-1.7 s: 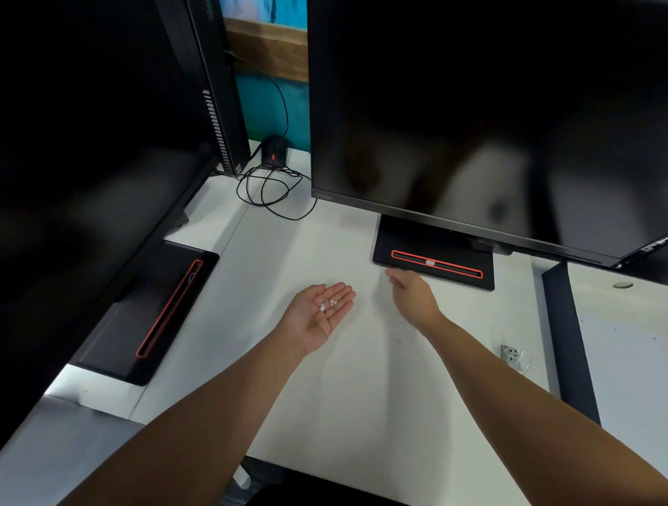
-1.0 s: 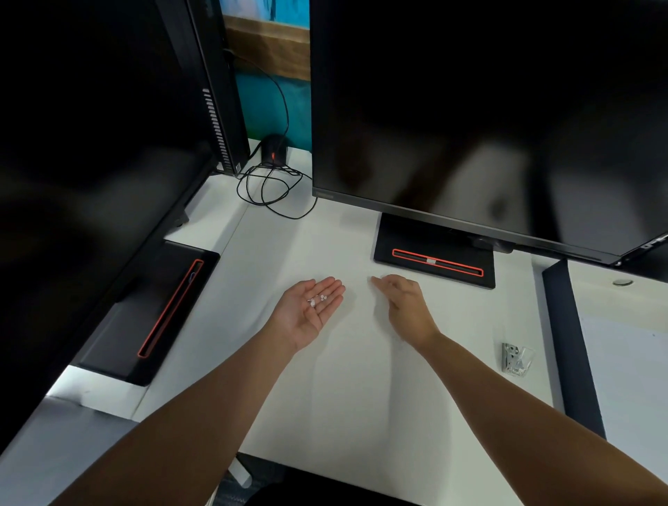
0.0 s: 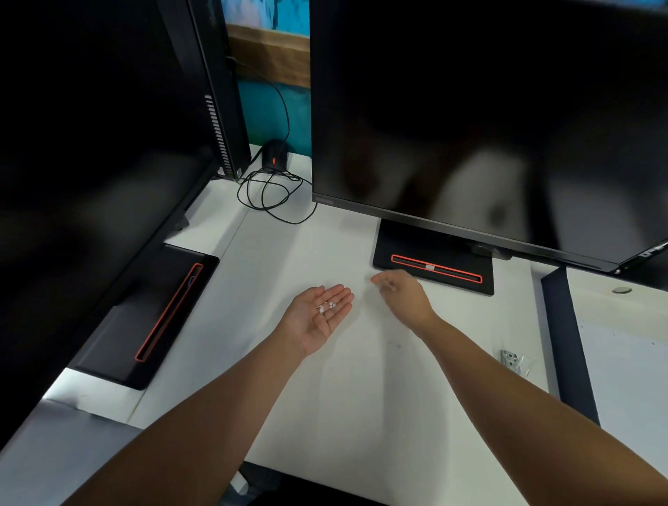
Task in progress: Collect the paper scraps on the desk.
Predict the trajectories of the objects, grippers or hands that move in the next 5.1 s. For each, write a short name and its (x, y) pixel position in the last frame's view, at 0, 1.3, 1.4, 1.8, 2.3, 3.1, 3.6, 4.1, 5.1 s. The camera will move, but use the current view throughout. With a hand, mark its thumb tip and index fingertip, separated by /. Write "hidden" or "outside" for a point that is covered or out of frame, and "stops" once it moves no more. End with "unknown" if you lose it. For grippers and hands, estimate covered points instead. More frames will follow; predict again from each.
bunch of white paper scraps: (327, 308) (324, 307) (325, 310) (331, 314) (343, 321) (339, 342) (343, 328) (320, 324) (300, 311)
left hand: (329, 290)/(348, 291) (329, 291)/(347, 293) (328, 293)/(347, 295) (335, 297)/(353, 300) (351, 306)/(365, 306) (345, 323)/(361, 328) (346, 306)/(368, 313) (323, 303)/(341, 307) (301, 292)/(319, 292)
right hand: (387, 286)/(373, 280) (370, 268)/(362, 272) (374, 276)/(368, 284) (385, 301)/(377, 300) (361, 313)/(356, 314) (348, 324)/(348, 284) unknown

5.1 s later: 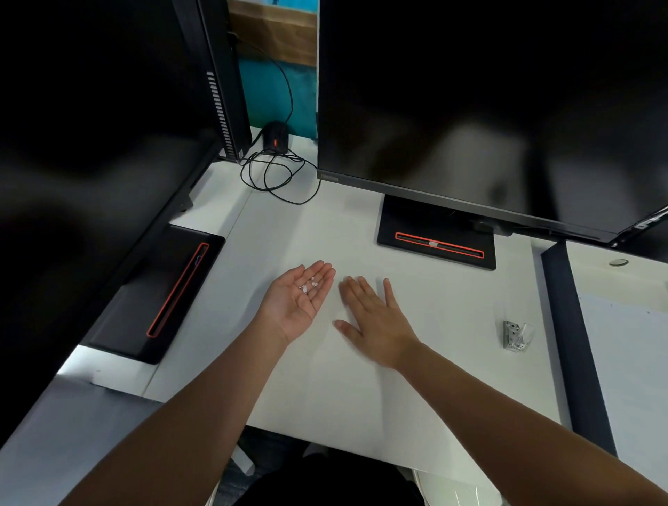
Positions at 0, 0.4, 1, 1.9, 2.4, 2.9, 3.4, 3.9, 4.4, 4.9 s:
bunch of white paper scraps: (309, 286) (306, 284) (316, 295) (349, 317) (356, 316) (366, 315) (375, 313) (382, 318) (341, 311) (340, 314)
left hand: (309, 267)/(327, 266) (307, 265)/(325, 264) (316, 279)/(333, 278) (350, 298)/(367, 297) (357, 298)/(374, 296) (367, 298)/(384, 296) (374, 297)/(391, 294) (380, 300)/(397, 299) (338, 295)/(356, 291) (337, 298)/(355, 294)
right hand: (337, 318)/(345, 279) (322, 342)/(318, 305) (367, 315)/(363, 289) (399, 296)/(392, 299) (412, 321)/(395, 306) (413, 318)/(408, 325) (397, 308)/(391, 312) (395, 309)/(387, 309) (425, 335)/(407, 319) (399, 359)/(405, 313)

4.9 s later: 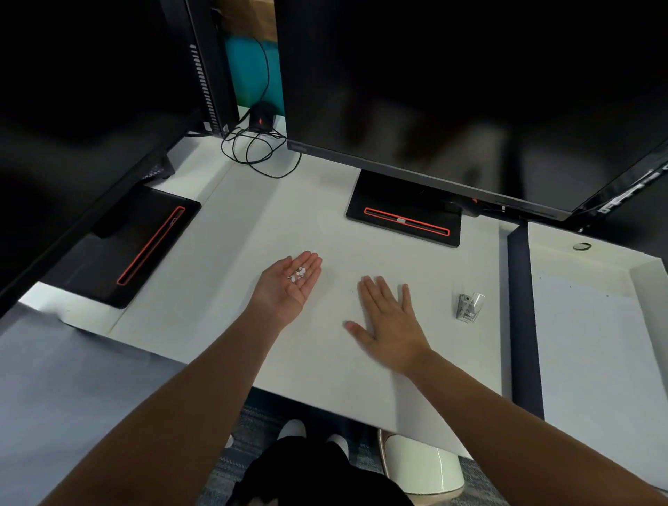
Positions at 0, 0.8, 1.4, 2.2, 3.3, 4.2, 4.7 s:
bunch of white paper scraps: (297, 274) (303, 278) (306, 277) (312, 279) (284, 273) (314, 281) (299, 277)
left hand: (296, 259)/(313, 256) (303, 263)/(320, 259) (305, 262)/(322, 258) (310, 264)/(327, 261) (282, 259)/(299, 254) (311, 265)/(329, 264) (296, 263)/(314, 261)
right hand: (349, 319)/(362, 279) (365, 300)/(359, 290) (357, 292)/(352, 294) (328, 274)/(324, 272) (356, 309)/(352, 291) (330, 270)/(319, 271) (366, 286)/(336, 277)

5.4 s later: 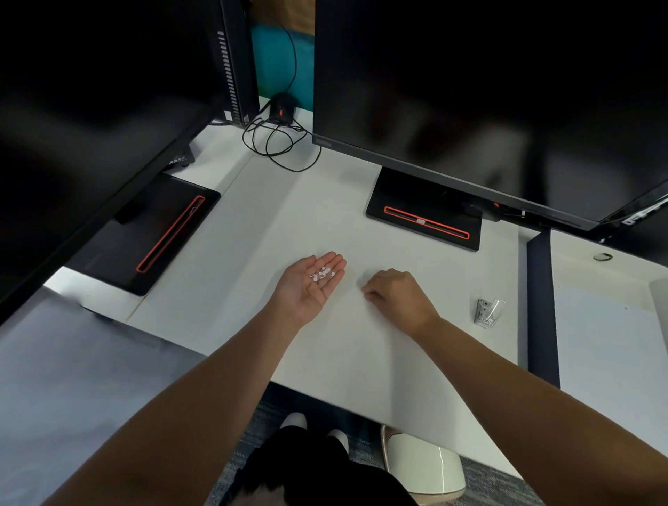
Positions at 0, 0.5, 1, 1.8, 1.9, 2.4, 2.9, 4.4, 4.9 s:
bunch of white paper scraps: (323, 274) (326, 277) (336, 281) (316, 272) (316, 274) (320, 275) (333, 282) (327, 273) (332, 278)
left hand: (320, 259)/(338, 257) (324, 262)/(342, 261) (333, 264)/(352, 264) (315, 258)/(333, 256) (315, 259)/(332, 256) (319, 260)/(336, 258) (332, 266)/(350, 266) (323, 260)/(341, 258) (330, 265)/(347, 264)
right hand: (374, 295)/(369, 299) (373, 284)/(367, 289) (356, 271)/(351, 272) (393, 305)/(373, 292) (394, 305)/(376, 289) (390, 330)/(378, 297) (385, 293)/(368, 282) (397, 322)/(373, 297) (402, 302)/(369, 286)

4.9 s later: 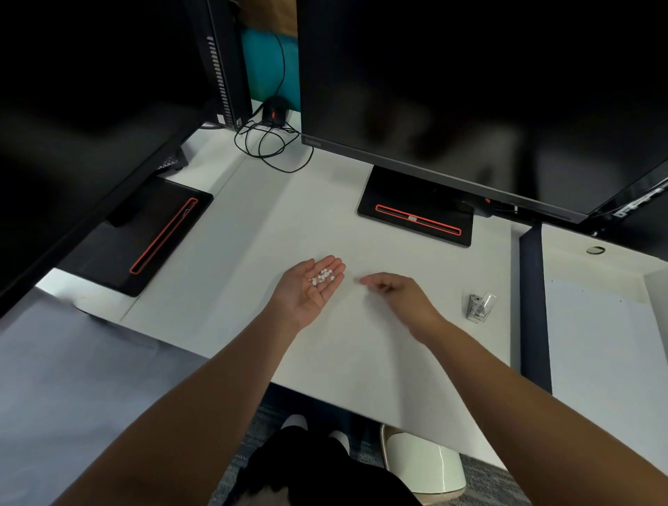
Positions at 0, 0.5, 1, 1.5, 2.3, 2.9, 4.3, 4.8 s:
bunch of white paper scraps: (323, 276) (329, 281) (323, 278) (320, 276) (321, 296) (316, 296) (233, 251) (240, 245)
left hand: (320, 263)/(338, 262) (327, 267)/(345, 267) (320, 264)/(338, 262) (318, 261)/(336, 261) (320, 279)/(340, 283) (315, 279)/(334, 284) (227, 237)/(246, 233) (238, 231)/(254, 228)
right hand: (393, 298)/(360, 284) (374, 280)/(366, 282) (374, 305)/(360, 298) (380, 291)/(369, 292) (339, 291)/(340, 289) (362, 290)/(356, 280) (264, 316)/(289, 275) (271, 285)/(296, 253)

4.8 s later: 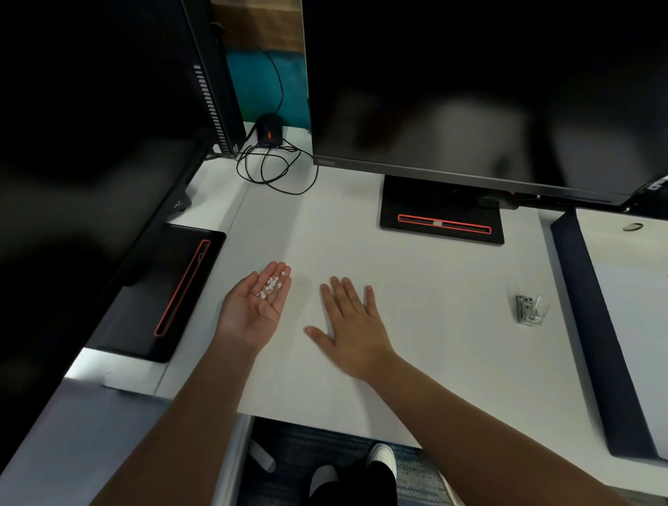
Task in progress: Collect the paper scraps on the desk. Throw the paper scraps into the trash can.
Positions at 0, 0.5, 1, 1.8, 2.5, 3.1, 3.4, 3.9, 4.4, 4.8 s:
bunch of white paper scraps: (270, 286) (287, 280) (326, 281) (373, 282) (398, 299) (446, 361) (511, 415) outside (497, 487) (459, 469)
cream trash can swing lid: (479, 471) (479, 471) (479, 471) (479, 471) (479, 471) (479, 471) (479, 471) (479, 471) (479, 471) (483, 456)
left hand: (267, 272)/(282, 265) (282, 266)/(297, 261) (321, 268)/(338, 263) (369, 267)/(388, 266) (395, 281)/(415, 283) (448, 341)/(471, 348) (515, 394)/(541, 408) outside (503, 473)/(514, 489) (465, 459)/(471, 471)
right hand: (311, 323)/(328, 281) (334, 288)/(346, 261) (391, 282)/(407, 253) (447, 298)/(477, 277) (503, 366)/(510, 347) (507, 411)/(515, 420) (581, 468)/(585, 475) outside outside/(552, 505) (490, 482)/(516, 457)

